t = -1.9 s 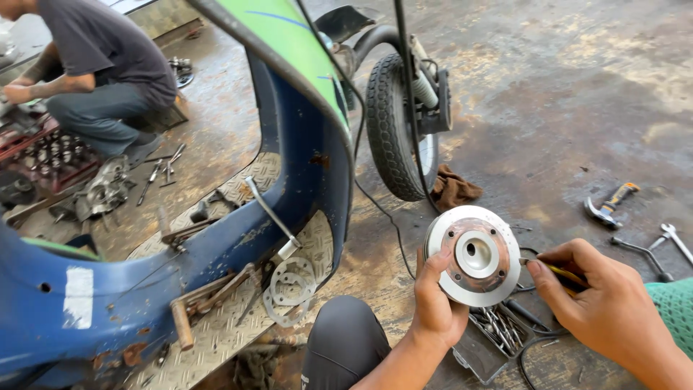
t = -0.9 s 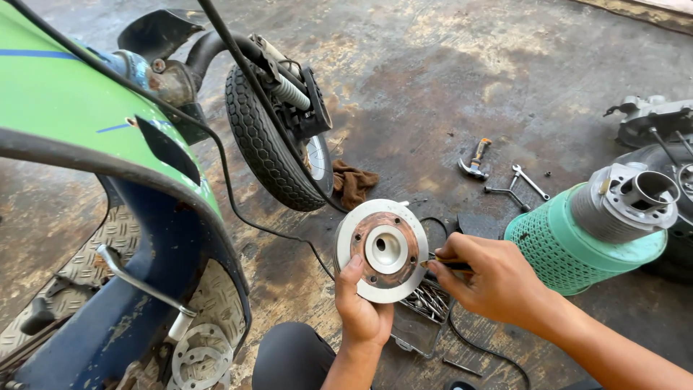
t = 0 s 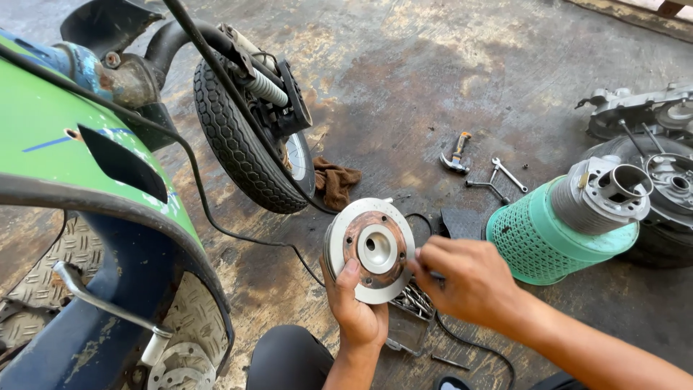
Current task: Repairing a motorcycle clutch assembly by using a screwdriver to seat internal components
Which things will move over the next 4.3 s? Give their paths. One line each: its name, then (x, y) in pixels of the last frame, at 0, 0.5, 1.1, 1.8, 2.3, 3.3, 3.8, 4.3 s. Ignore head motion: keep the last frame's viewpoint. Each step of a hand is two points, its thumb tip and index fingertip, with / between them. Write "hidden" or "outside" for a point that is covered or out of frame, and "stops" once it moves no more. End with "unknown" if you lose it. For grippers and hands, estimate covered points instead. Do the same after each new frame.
yellow and black utility knife: (431, 271) (434, 261) (463, 240) (443, 255) (429, 265) (428, 266) (426, 272) (422, 269)
left hand: (351, 269)/(347, 236) (351, 268)/(350, 231) (325, 260)/(360, 228) (350, 268)/(359, 229) (337, 267)/(360, 230) stops
right hand: (414, 263)/(431, 272) (417, 253)/(435, 264) (444, 246)/(445, 233) (428, 258)/(454, 260) (417, 262)/(437, 269) (414, 263)/(438, 273) (413, 269)/(432, 275) (409, 267)/(429, 276)

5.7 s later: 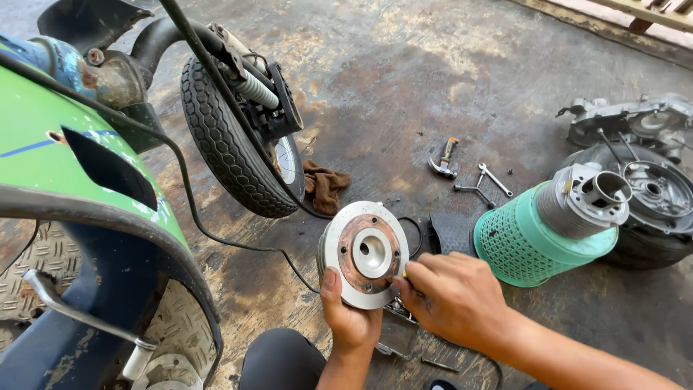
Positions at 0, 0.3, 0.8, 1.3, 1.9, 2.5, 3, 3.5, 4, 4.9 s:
yellow and black utility knife: (412, 281) (418, 267) (419, 264) (426, 259) (426, 260) (421, 267) (421, 264) (421, 263) (420, 266) (418, 273)
right hand: (399, 278)/(416, 285) (404, 261)/(428, 274) (409, 260)/(432, 270) (414, 253)/(439, 265) (416, 259)/(439, 268) (408, 263)/(432, 274) (412, 261)/(433, 272) (408, 259)/(433, 271) (407, 261)/(431, 275) (406, 270)/(426, 279)

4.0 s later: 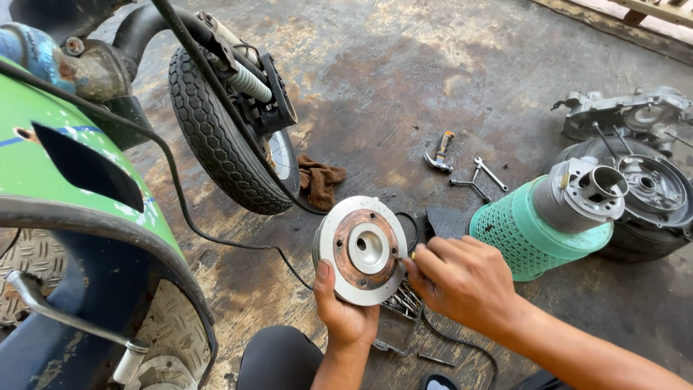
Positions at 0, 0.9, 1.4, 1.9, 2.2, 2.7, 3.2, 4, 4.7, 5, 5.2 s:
round aluminium cylinder head with copper ring: (362, 250) (363, 247) (364, 247) (364, 245) (363, 249) (361, 251) (364, 245) (365, 237) (372, 236) (385, 238) (387, 247)
yellow and black utility knife: (418, 260) (416, 267) (419, 265) (418, 269) (436, 249) (468, 243) (427, 249) (434, 234) (438, 227) (447, 226) (445, 226)
left hand: (321, 266)/(344, 228) (322, 263)/(345, 228) (323, 263)/(347, 225) (322, 260)/(344, 225) (315, 263)/(341, 225) (307, 281)/(332, 240) (317, 269)/(338, 225) (352, 256)/(355, 224) (366, 261)/(358, 222) (328, 248)/(366, 221) (362, 255)/(380, 230)
right hand: (405, 256)/(429, 269) (404, 264)/(424, 274) (407, 259)/(431, 274) (405, 266)/(426, 273) (421, 251)/(434, 260) (465, 202)/(459, 213) (390, 268)/(405, 220) (419, 228)/(413, 218) (411, 236)/(406, 214) (426, 222)/(415, 214) (423, 225)/(413, 219)

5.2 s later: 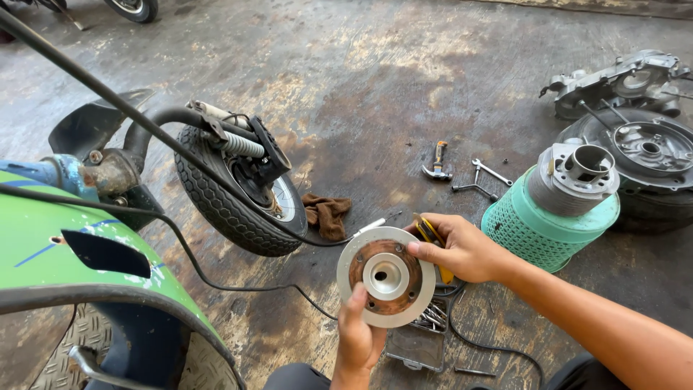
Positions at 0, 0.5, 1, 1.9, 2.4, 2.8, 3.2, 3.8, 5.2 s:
round aluminium cylinder head with copper ring: (386, 276) (390, 271) (394, 270) (405, 270) (406, 268) (407, 269) (406, 269) (407, 271) (420, 301)
yellow and black utility knife: (434, 245) (439, 238) (441, 236) (443, 227) (447, 230) (446, 231) (447, 231) (444, 229) (432, 244)
left hand: (363, 289)/(378, 260) (341, 283)/(378, 260) (349, 280)/(382, 261) (380, 295)/(389, 266) (381, 298)/(388, 267) (379, 295)/(388, 277) (377, 294)/(387, 274) (374, 283)/(393, 278) (371, 281)/(402, 256)
right hand: (412, 248)/(405, 245) (416, 242)/(417, 241) (419, 241)/(416, 238) (421, 234)/(420, 231) (423, 238)/(424, 229) (423, 240)/(424, 231) (423, 242)/(427, 233) (423, 237)/(422, 228) (417, 259)/(413, 253)

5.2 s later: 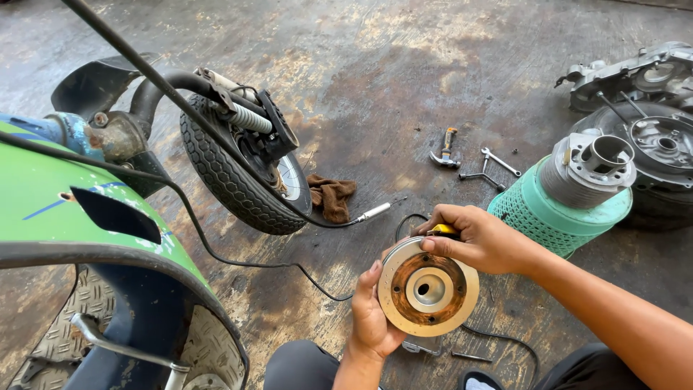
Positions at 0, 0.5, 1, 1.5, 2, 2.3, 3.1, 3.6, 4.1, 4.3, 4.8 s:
round aluminium cylinder head with copper ring: (428, 286) (416, 280) (408, 277) stops
yellow and black utility knife: (443, 230) (432, 237) (426, 246) hidden hidden hidden (452, 256) stops
left hand: (379, 264)/(411, 241) (373, 268)/(393, 241) (358, 264)/(386, 238) (360, 262)/(395, 240) (360, 263)/(389, 239) stops
right hand: (427, 244)/(422, 238) (419, 249)/(425, 232) (403, 244)/(422, 242) (397, 249)/(420, 258) (395, 255)/(413, 261) (394, 262)/(410, 265) (399, 249)/(419, 256) (395, 258)/(411, 262) stops

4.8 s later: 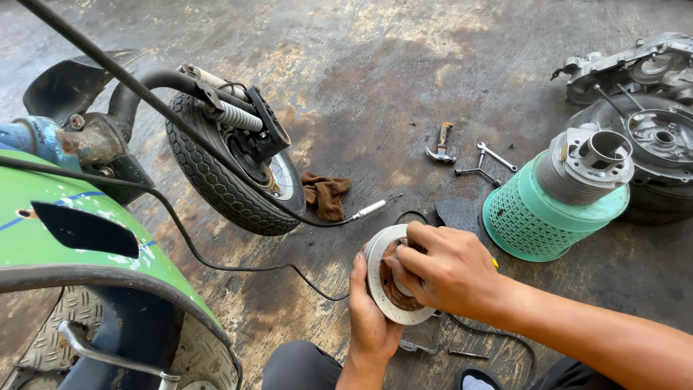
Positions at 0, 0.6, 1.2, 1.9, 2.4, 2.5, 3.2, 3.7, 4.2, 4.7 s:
round aluminium cylinder head with copper ring: (403, 273) (403, 275) (402, 274) (403, 276) (394, 268) (390, 264) (372, 250) (371, 251) (373, 251) (373, 257)
yellow and black utility knife: (452, 257) (453, 254) (451, 257) (450, 259) (461, 230) (461, 233) (436, 263) (431, 265) (424, 271) (432, 267)
left hand: (357, 259)/(385, 237) (357, 260)/(384, 236) (357, 258)/(393, 241) (358, 257)/(396, 243) (330, 263)/(373, 237) (328, 264)/(368, 238) (327, 272)/(356, 230) (346, 269)/(336, 241) (349, 271)/(337, 242) (326, 278)/(353, 236)
right hand: (392, 258)/(410, 262) (395, 249)/(416, 258) (392, 262)/(406, 265) (391, 273)/(405, 273) (431, 229)/(446, 234) (432, 232)/(447, 236) (411, 264)/(432, 268) (409, 263)/(427, 269) (401, 272)/(415, 274) (410, 266)/(427, 271)

